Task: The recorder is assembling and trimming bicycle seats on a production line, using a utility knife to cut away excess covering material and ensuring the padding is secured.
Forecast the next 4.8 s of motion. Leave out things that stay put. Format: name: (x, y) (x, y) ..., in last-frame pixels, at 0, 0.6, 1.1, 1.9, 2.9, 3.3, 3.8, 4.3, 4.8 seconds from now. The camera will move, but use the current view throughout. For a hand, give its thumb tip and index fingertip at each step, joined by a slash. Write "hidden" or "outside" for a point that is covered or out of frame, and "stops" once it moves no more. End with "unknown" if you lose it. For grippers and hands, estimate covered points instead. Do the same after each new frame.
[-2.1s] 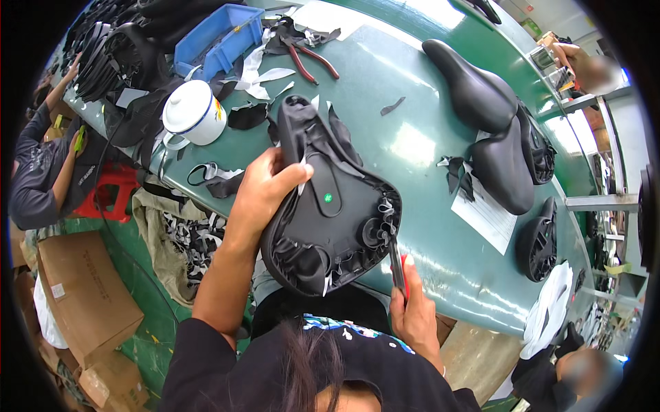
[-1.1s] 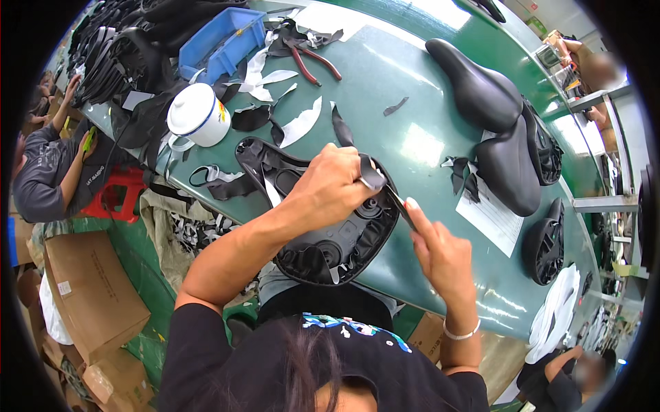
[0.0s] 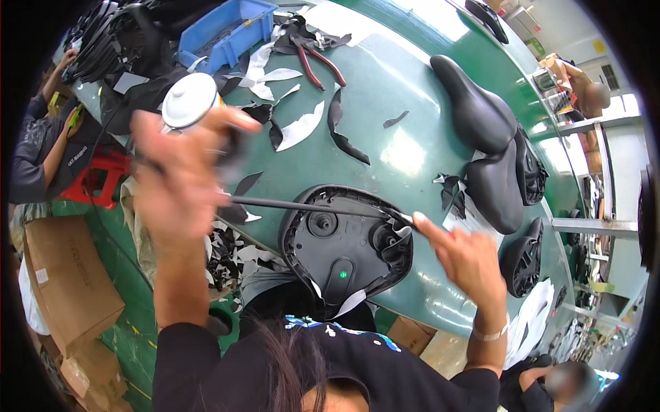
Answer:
red utility knife: (407, 220) (412, 266) (517, 234) (371, 268) (436, 268) (458, 199) (412, 216) (412, 221) (401, 297)
black bicycle saddle: (345, 247) (342, 254) (352, 212) outside hidden hidden hidden hidden hidden
black bicycle saddle: (478, 109) (478, 109) (478, 109) (371, 179) (336, 215) (339, 220) (338, 223) (341, 232) (347, 247)
black strip of cover material: (253, 201) (372, 174) hidden hidden hidden hidden hidden hidden hidden
black and white cover scrap: hidden hidden hidden hidden hidden (425, 204) (392, 193) (384, 145) (384, 145)
left hand: (129, 128)/(183, 205) (372, 74)/(380, 100) (343, 149)/(336, 152) (336, 118)/(345, 127) (338, 168)/(316, 144) (311, 178)/(293, 138) (393, 201)/(372, 205) (379, 173)/(365, 171) (366, 195)/(343, 190)
right hand: (442, 246)/(420, 217) (419, 292)/(423, 255) (500, 228)/(510, 216) (392, 265)/(385, 252) (407, 278)/(435, 250) (431, 215)/(447, 188) (426, 247)/(426, 212) (432, 259)/(426, 226) (403, 316)/(417, 284)

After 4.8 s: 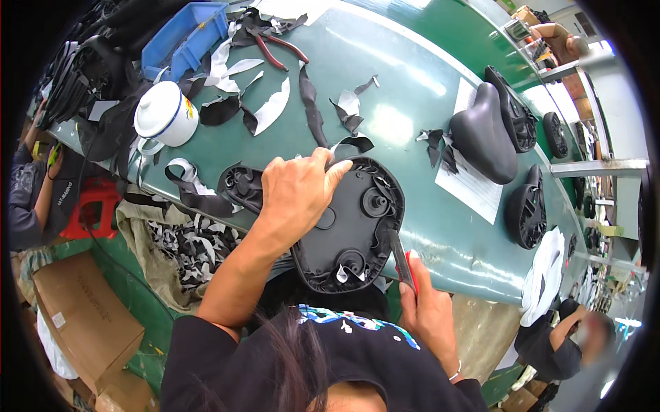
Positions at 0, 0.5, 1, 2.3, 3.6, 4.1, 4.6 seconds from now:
red utility knife: (403, 264) (474, 211) (398, 155) (418, 171) (534, 198) (519, 97) (502, 78)
black bicycle saddle: (340, 221) (339, 208) (335, 203) (353, 203) (328, 169) outside outside
black bicycle saddle: (555, 134) (555, 134) (555, 134) (555, 134) (555, 134) (528, 81) (495, 17)
left hand: (347, 164)/(325, 164) (335, 155)/(314, 165) (325, 148)/(307, 152) (320, 126)/(322, 137) (325, 97)/(323, 107) (392, 105)/(383, 108) (379, 65)/(381, 78)
right hand: (409, 283)/(416, 247) (463, 225)/(465, 178) (392, 179)/(401, 139) (434, 189)/(417, 163) (513, 198)/(523, 188) (516, 85)/(517, 91) (494, 72)/(493, 72)

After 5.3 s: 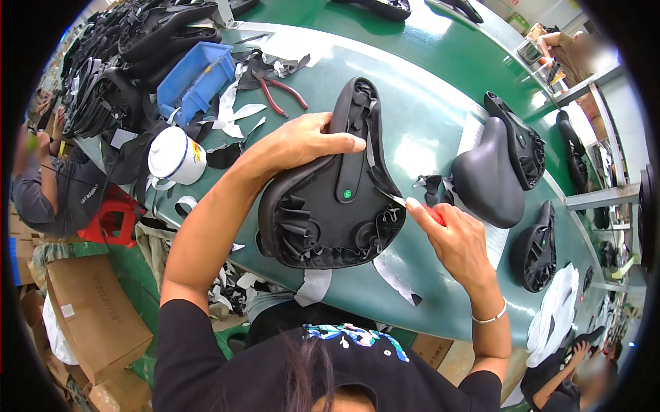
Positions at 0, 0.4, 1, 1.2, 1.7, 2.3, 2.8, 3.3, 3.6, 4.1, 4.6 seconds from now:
red utility knife: (427, 211) (390, 279) (398, 209) (418, 233) (391, 233) (373, 199) (400, 242) (400, 293) (512, 254) (544, 177) (416, 255)
black bicycle saddle: (335, 194) (313, 220) (303, 232) (312, 232) (313, 239) (332, 251) (334, 255) (333, 260) (322, 241) (381, 17) (381, 17)
black bicycle saddle: (521, 144) (521, 144) (521, 144) (521, 144) (521, 144) (521, 144) (521, 144) (521, 144) (521, 144) (518, 137) (336, 199)
black strip of cover material: hidden hidden (367, 219) (378, 211) (350, 180) (297, 193) (326, 192) (194, 119) (303, 189) (324, 278) hidden
left hand: (359, 144)/(349, 144) (305, 172)/(302, 167) (353, 219)/(348, 192) (362, 206)/(345, 209) (348, 172)/(349, 155) (294, 176)/(319, 191) (322, 207)/(318, 179) (181, 88)/(196, 107) (320, 180)/(304, 166) (327, 258)/(350, 239) (310, 147)/(322, 153)
right hand: (431, 228)/(413, 204) (390, 291)/(403, 261) (384, 233)/(410, 188) (407, 250)/(418, 213) (398, 256)/(402, 219) (415, 212)/(388, 196) (422, 266)/(406, 231) (396, 311)/(409, 277) (503, 247)/(515, 234) (543, 169)/(539, 168) (405, 260)/(400, 250)

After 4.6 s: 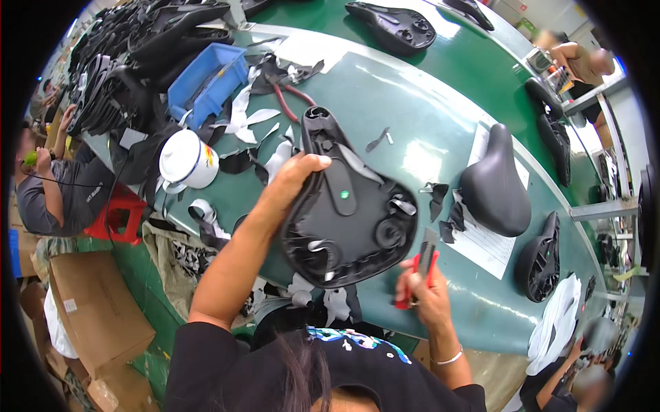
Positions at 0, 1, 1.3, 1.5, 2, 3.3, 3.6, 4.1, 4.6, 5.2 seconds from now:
red utility knife: (422, 268) (406, 230) (448, 216) (410, 242) (399, 283) (392, 239) (387, 225) (398, 251) (386, 228) (407, 270)
black bicycle saddle: (345, 211) (318, 244) (326, 258) (321, 261) (330, 268) (329, 214) (328, 286) (313, 268) (301, 264) (334, 280)
black strip of cover material: hidden hidden (410, 224) (383, 245) (314, 192) (332, 154) (317, 224) (348, 245) (259, 242) (337, 201)
left hand: (322, 160)/(333, 166) (290, 202)/(293, 190) (317, 227)/(294, 191) (371, 253)/(363, 243) (349, 214)/(348, 227) (339, 149)/(329, 149) (322, 231)/(316, 226) (359, 293)/(361, 286) (277, 258)/(262, 244) (343, 161)/(337, 186)
right hand: (412, 272)/(407, 261) (390, 252)/(422, 213) (418, 228)/(440, 199) (398, 267)/(424, 227) (403, 305)/(411, 272) (410, 260)/(407, 228) (418, 235)/(391, 212) (424, 273)/(404, 244) (417, 236)/(383, 215) (426, 297)/(416, 262)

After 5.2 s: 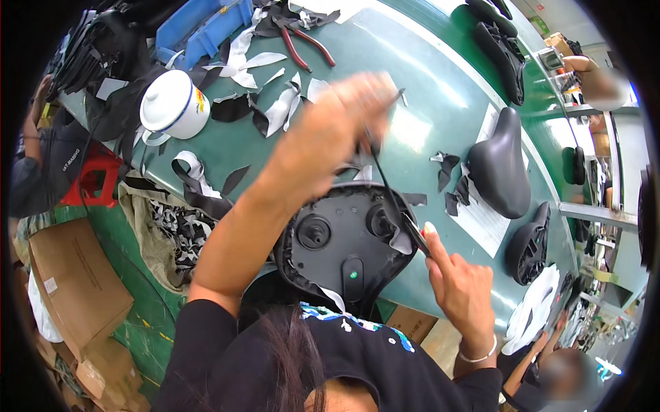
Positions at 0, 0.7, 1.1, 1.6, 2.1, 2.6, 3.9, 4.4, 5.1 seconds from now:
red utility knife: (418, 237) (502, 177) (507, 30) (497, 22) (411, 198) (445, 212) (437, 193) (410, 211) (408, 217)
black bicycle saddle: (349, 245) (376, 168) outside outside outside outside hidden hidden hidden
black bicycle saddle: (492, 18) (492, 18) (492, 18) outside (453, 108) (370, 166) (310, 206) (362, 224) (340, 201)
black bicycle saddle: (502, 59) (502, 59) (502, 59) (474, 39) (494, 96) stops
black strip of cover material: hidden hidden hidden hidden hidden hidden hidden (388, 171) (363, 125)
left hand: (389, 110)/(373, 138) (345, 108)/(333, 127) (410, 115)/(406, 112) (414, 121)/(409, 120) (387, 67)/(394, 85) (371, 111)/(365, 107) (402, 202)/(399, 182) (403, 157)/(383, 175) (375, 132)/(341, 132)
right hand: (434, 268)/(430, 230) (484, 179)/(502, 162) (498, 19)/(501, 18) (488, 10)/(496, 13) (431, 203)/(425, 176) (445, 229)/(458, 201) (422, 216)/(452, 176) (417, 248)/(422, 215) (422, 246)/(423, 208)

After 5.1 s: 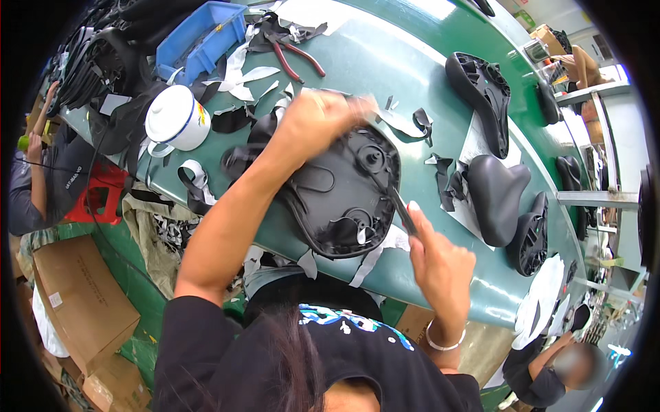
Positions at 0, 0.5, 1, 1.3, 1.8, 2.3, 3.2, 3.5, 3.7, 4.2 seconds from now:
red utility knife: (404, 214) (417, 206) (425, 235) (431, 232) (419, 285) (485, 243) (430, 197) (433, 216) (424, 215) (429, 218)
black bicycle saddle: (335, 194) (338, 189) (343, 220) (350, 236) (382, 233) (365, 215) (410, 41) (417, 2) (417, 2) hidden
black bicycle saddle: (482, 95) (482, 95) (482, 95) (482, 95) (482, 95) (482, 95) (351, 212) (335, 195) (337, 189) (322, 212)
black strip of cover material: (356, 129) (322, 103) (196, 122) (430, 191) (303, 146) hidden hidden hidden hidden hidden
left hand: (367, 134)/(336, 136) (280, 83)/(310, 90) (213, 132)/(229, 108) (406, 180)/(405, 175) (100, 140)/(174, 109) (355, 154)/(335, 153) (352, 137)/(356, 137) (356, 126)/(350, 118) (359, 123)/(355, 118) (298, 151)/(299, 137)
right hand: (421, 241)/(418, 203) (431, 229)/(421, 197) (440, 252)/(427, 218) (440, 251)/(431, 219) (411, 302)/(428, 272) (464, 241)/(482, 233) (425, 211)/(422, 189) (432, 228)/(435, 196) (429, 238)/(418, 210) (403, 233)/(424, 203)

